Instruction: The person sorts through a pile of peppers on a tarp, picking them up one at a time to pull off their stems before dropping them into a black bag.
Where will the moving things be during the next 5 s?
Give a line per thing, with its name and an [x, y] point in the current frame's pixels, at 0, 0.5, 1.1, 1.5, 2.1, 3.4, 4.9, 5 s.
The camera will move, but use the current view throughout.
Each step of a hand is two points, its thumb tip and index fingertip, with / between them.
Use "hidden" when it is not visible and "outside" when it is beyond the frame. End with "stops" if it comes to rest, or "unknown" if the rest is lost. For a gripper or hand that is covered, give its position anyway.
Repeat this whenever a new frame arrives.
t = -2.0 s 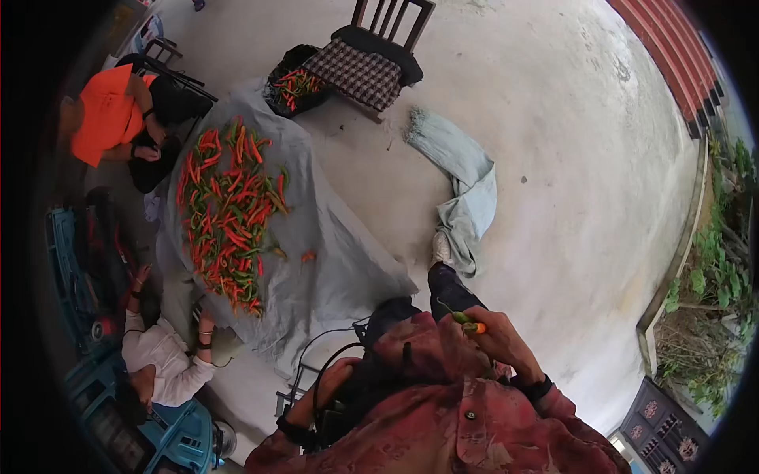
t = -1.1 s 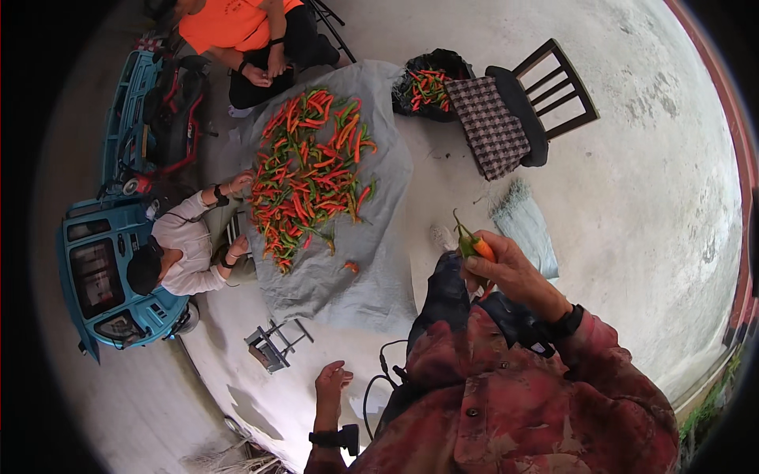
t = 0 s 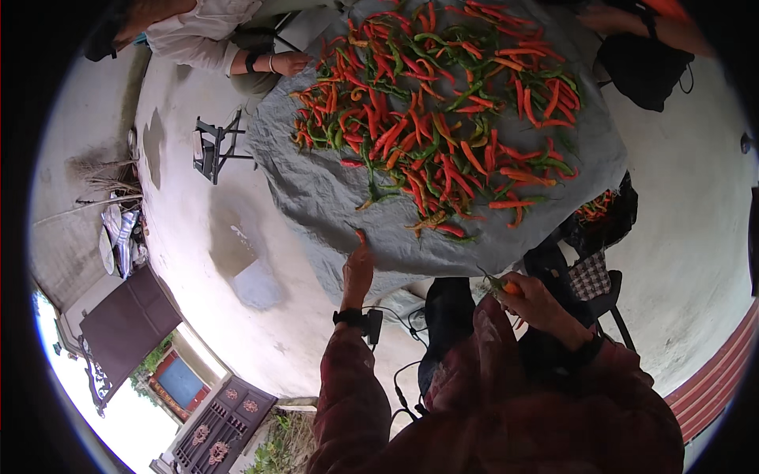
orange pepper with long stem: [512, 289] [526, 249] [613, 281] hidden hidden [540, 220] hidden hidden
straight green pepper: [496, 284] [513, 245] [608, 277] hidden hidden [537, 216] hidden hidden
left hand: [371, 254]/[368, 248] [359, 236]/[352, 245] [431, 334]/[431, 331] [451, 367]/[453, 361] [430, 330]/[431, 327] [488, 390]/[490, 388] [486, 438]/[487, 437] [481, 430]/[481, 428]
right hand: [502, 294]/[501, 291] [512, 250]/[512, 252] [597, 284]/[599, 285] [591, 322]/[591, 324] [539, 314]/[533, 313] [529, 227]/[526, 225] [675, 307]/[681, 305] [643, 268]/[644, 268]

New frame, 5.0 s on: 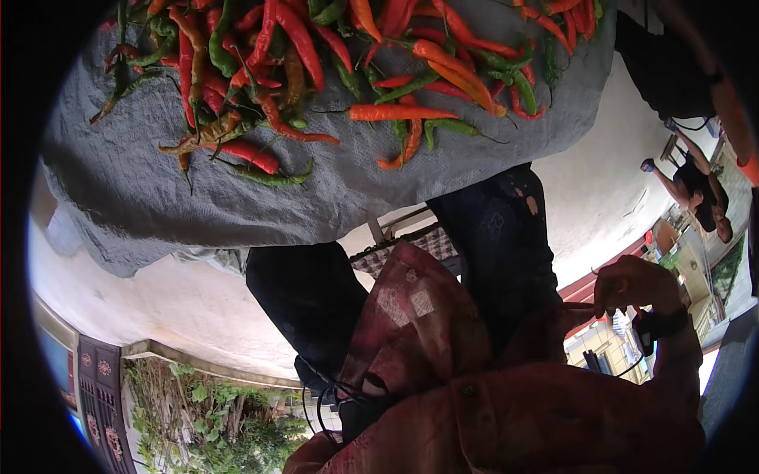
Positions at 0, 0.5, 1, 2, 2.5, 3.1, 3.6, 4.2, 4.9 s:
orange pepper with long stem: hidden [504, 154] [550, 175] [536, 85] [498, 104] [523, 87] [619, 213] hidden hidden
straight green pepper: hidden [493, 146] [540, 179] [492, 95] [459, 85] [388, 66] [416, 59] [449, 86] [489, 104]
left hand: [338, 410]/[337, 405] [329, 354]/[327, 351] [274, 328]/[266, 325] [417, 101]/[427, 80] [443, 111]/[446, 103] [384, 115]/[398, 111] [397, 103]/[399, 106] [435, 128]/[437, 117] [462, 151]/[456, 132]
right hand: [604, 310]/[599, 303] [505, 166]/[469, 164] [556, 166]/[534, 170] [559, 67]/[501, 11] [507, 90]/[446, 38] [540, 66]/[490, 35] [623, 206]/[619, 191] [593, 248]/[599, 215] [468, 130]/[440, 97]

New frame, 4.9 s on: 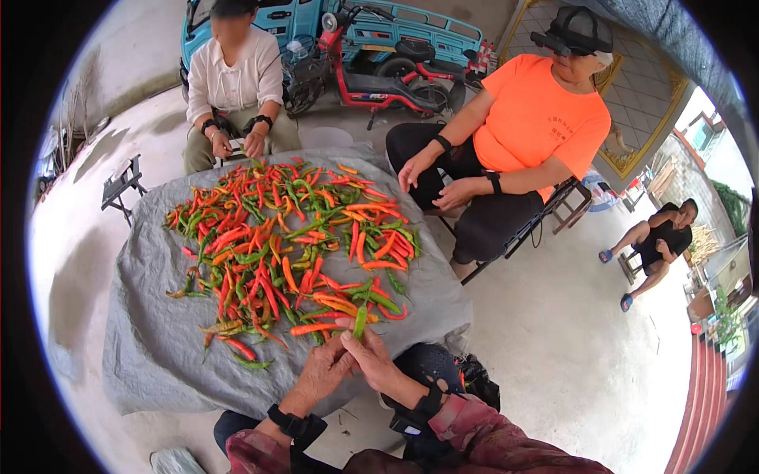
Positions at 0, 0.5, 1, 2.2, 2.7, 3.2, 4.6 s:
straight green pepper: [359, 322] [424, 311] [493, 363] hidden hidden hidden hidden
thick orange pepper: hidden [337, 301] [337, 301] [337, 301] [337, 301] [337, 301] [332, 279]
left hand: [358, 356]/[356, 352] [340, 340]/[338, 344] [344, 348]/[339, 347] [349, 351]/[347, 347] [341, 346]/[339, 338] [335, 340]/[338, 327] [274, 313]/[267, 291]
right hand: [348, 334]/[337, 329] [421, 318]/[407, 316] [495, 373]/[494, 363] [523, 372]/[483, 346] [325, 300]/[315, 303] [375, 275]/[375, 271] [341, 293]/[338, 300]

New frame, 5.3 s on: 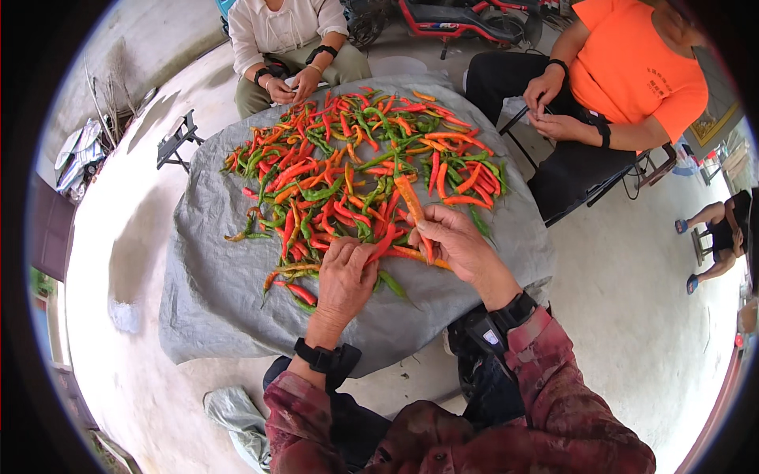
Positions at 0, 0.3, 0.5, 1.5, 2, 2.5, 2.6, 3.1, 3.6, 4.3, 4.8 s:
thick orange pepper: [413, 207] [425, 204] [419, 205] [448, 214] [430, 220] [450, 211] [453, 212] [448, 214] [436, 220] [426, 232] [417, 238]
long red pepper: [385, 243] [388, 248] [392, 248] [388, 234] [399, 235] [428, 227] [430, 228] [424, 234] [411, 247] [418, 261] [409, 269]
curled green pepper: hidden hidden hidden hidden hidden hidden hidden [346, 242] [367, 235] [380, 234] [368, 226]
left hand: [372, 261]/[372, 247] [379, 267]/[373, 254] [381, 270]/[376, 260] [368, 257]/[365, 248] [379, 260]/[376, 251] [375, 252]/[371, 235] [379, 249]/[375, 232] [351, 253]/[340, 247] [349, 247]/[349, 238] [363, 247]/[362, 242] [359, 244]/[353, 238]
right hand: [421, 220]/[413, 224] [428, 217]/[418, 217] [428, 220]/[415, 217] [427, 210]/[416, 222] [406, 224]/[403, 232] [428, 210]/[421, 214] [429, 211]/[423, 215] [428, 216]/[421, 205] [415, 225]/[404, 213] [397, 255]/[392, 232] [389, 252]/[386, 241]

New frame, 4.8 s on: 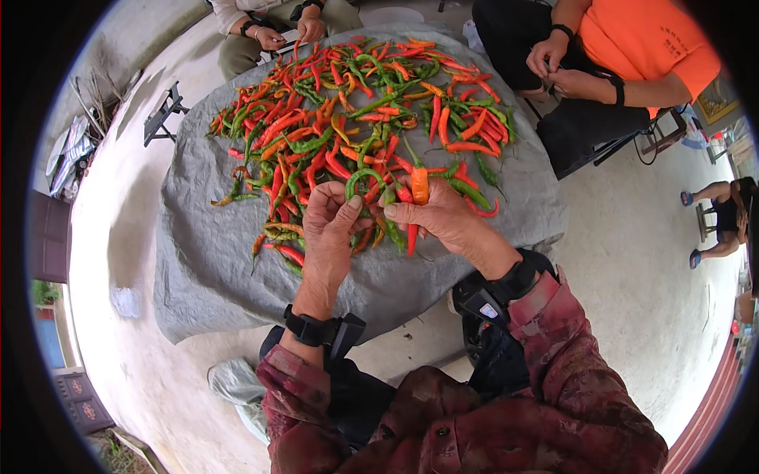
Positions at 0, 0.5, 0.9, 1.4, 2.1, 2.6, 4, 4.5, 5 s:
thick orange pepper: [420, 187] [412, 191] [428, 180] [428, 182] [422, 187] [399, 202] [584, 243] hidden hidden
long red pepper: [412, 223] [402, 229] [416, 215] [415, 218] [412, 224] hidden [377, 210] [382, 216] [387, 236]
curled green pepper: [364, 175] [365, 201] [388, 185] hidden hidden [383, 185] [368, 175] [359, 185] [362, 196]
left hand: [354, 196]/[348, 190] [370, 214]/[357, 207] [385, 213]/[379, 200] [393, 215]/[384, 202] [393, 215]/[384, 198] [402, 213]/[378, 177] [373, 190]/[384, 180] [379, 207]/[375, 176] [381, 221]/[373, 197]
right hand: [388, 204]/[384, 192] [378, 205]/[383, 203] [395, 191]/[399, 193] [397, 195]/[392, 189] [388, 196]/[388, 196] [384, 197]/[389, 185] [568, 241]/[573, 230] [459, 230]/[462, 211] [380, 214]/[384, 216]

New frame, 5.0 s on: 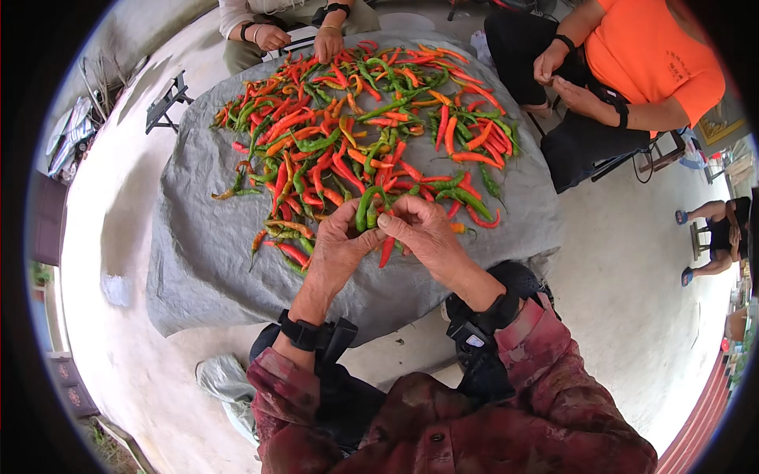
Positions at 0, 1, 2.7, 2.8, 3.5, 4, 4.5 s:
long red pepper: [389, 241] [435, 264] [468, 240] [471, 237] [578, 277] hidden hidden
curled green pepper: [366, 199] hidden [461, 212] [465, 210] [566, 247] hidden hidden
short light green pepper: [396, 243] [396, 243] [396, 243] [396, 243] [396, 243] [404, 241] [393, 204]
left hand: [384, 225]/[377, 201] [314, 208]/[320, 214] [363, 220]/[363, 206] [357, 222]/[356, 210] [348, 225]/[340, 215] [386, 241]/[394, 232] [387, 218]/[385, 207]
right hand: [384, 218]/[386, 220] [409, 222]/[403, 238] [456, 181]/[441, 189] [463, 179]/[447, 186] [591, 227]/[586, 222] [568, 290]/[572, 291] [455, 231]/[456, 218]

